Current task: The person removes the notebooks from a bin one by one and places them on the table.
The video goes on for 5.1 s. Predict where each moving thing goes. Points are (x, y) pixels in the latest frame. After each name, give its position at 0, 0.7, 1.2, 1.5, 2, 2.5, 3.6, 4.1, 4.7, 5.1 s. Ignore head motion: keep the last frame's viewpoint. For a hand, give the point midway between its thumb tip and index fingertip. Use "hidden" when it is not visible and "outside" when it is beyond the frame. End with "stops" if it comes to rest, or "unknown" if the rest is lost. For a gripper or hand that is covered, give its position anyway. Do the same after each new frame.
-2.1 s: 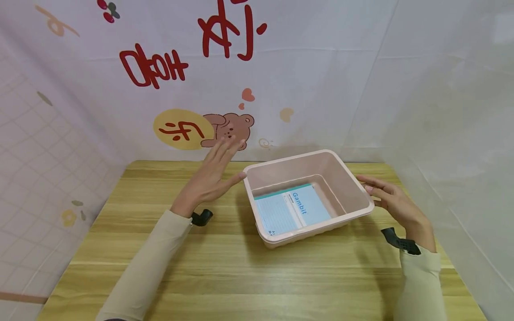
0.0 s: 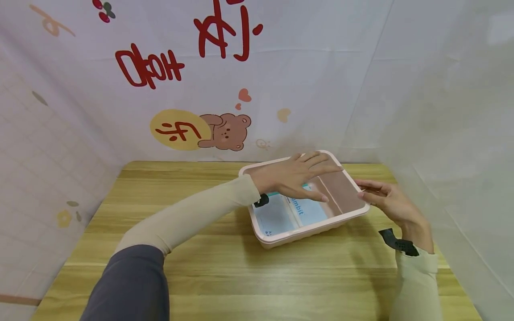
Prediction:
light blue Gambit notebook: (288, 211) (288, 211) (288, 211) (288, 216) (290, 214) (289, 214) (293, 208) (294, 204) (295, 190) (294, 179)
left hand: (337, 185) (336, 203) (332, 212) (327, 217) (325, 217) (326, 215) (328, 210) (330, 203) (339, 177) (339, 161)

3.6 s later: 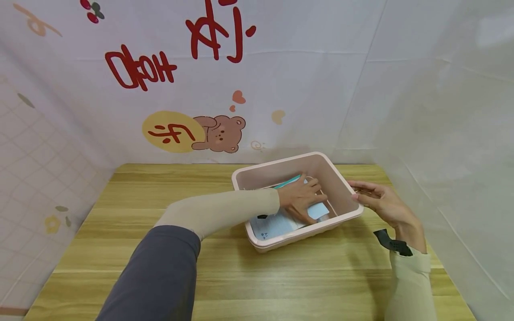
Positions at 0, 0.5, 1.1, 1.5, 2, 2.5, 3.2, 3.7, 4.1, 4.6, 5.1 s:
light blue Gambit notebook: (288, 211) (288, 207) (289, 193) (290, 182) (269, 161) (235, 147) (192, 162) (190, 182) (195, 189) (198, 192) (198, 195)
left hand: (323, 212) (325, 204) (334, 179) (333, 163) (317, 130) (274, 102) (216, 124) (211, 148) (216, 160) (216, 166) (217, 167)

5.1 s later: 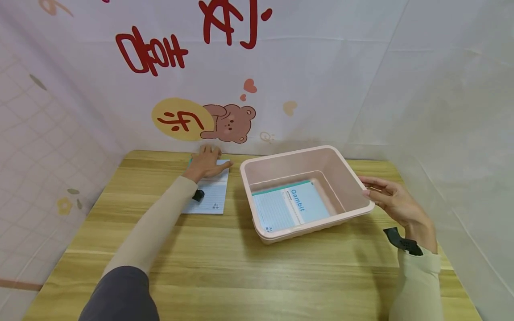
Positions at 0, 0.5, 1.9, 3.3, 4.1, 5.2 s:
left hand: (226, 159) (232, 146) (290, 150) (345, 187) (333, 206) (331, 213)

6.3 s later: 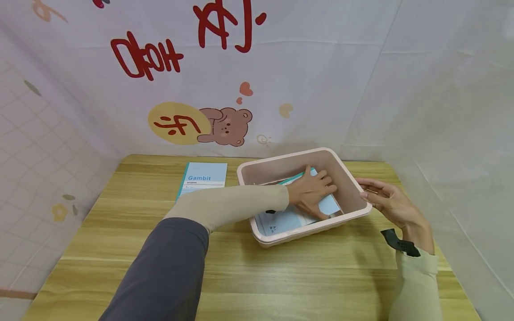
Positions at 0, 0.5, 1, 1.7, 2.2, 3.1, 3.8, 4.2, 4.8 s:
light blue Gambit notebook: (293, 210) (296, 205) (302, 192) (307, 170) (294, 153) (224, 142) (175, 157) (153, 171) (154, 184)
left hand: (332, 205) (333, 199) (345, 183) (348, 156) (334, 131) (255, 106) (199, 123) (171, 136) (170, 155)

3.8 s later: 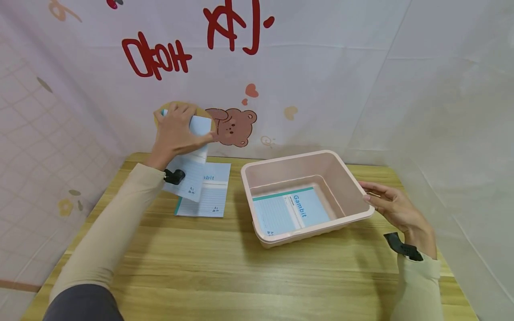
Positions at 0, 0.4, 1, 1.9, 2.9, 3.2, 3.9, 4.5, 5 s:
light blue Gambit notebook: (182, 155) (159, 169) (159, 182) (162, 185) (156, 186) stops
left hand: (205, 123) (177, 135) (175, 154) (177, 164) (194, 153) (210, 151) (247, 151) (283, 161) (314, 174)

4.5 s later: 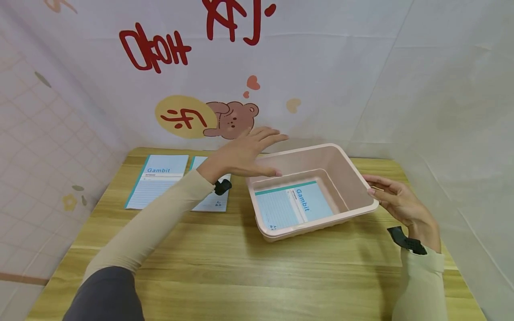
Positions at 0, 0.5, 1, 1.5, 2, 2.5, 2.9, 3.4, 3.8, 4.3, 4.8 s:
left hand: (286, 155) (317, 168) (337, 177) (342, 189) (335, 202) (328, 212) (330, 212) (331, 210) (331, 211) (328, 207) (328, 206)

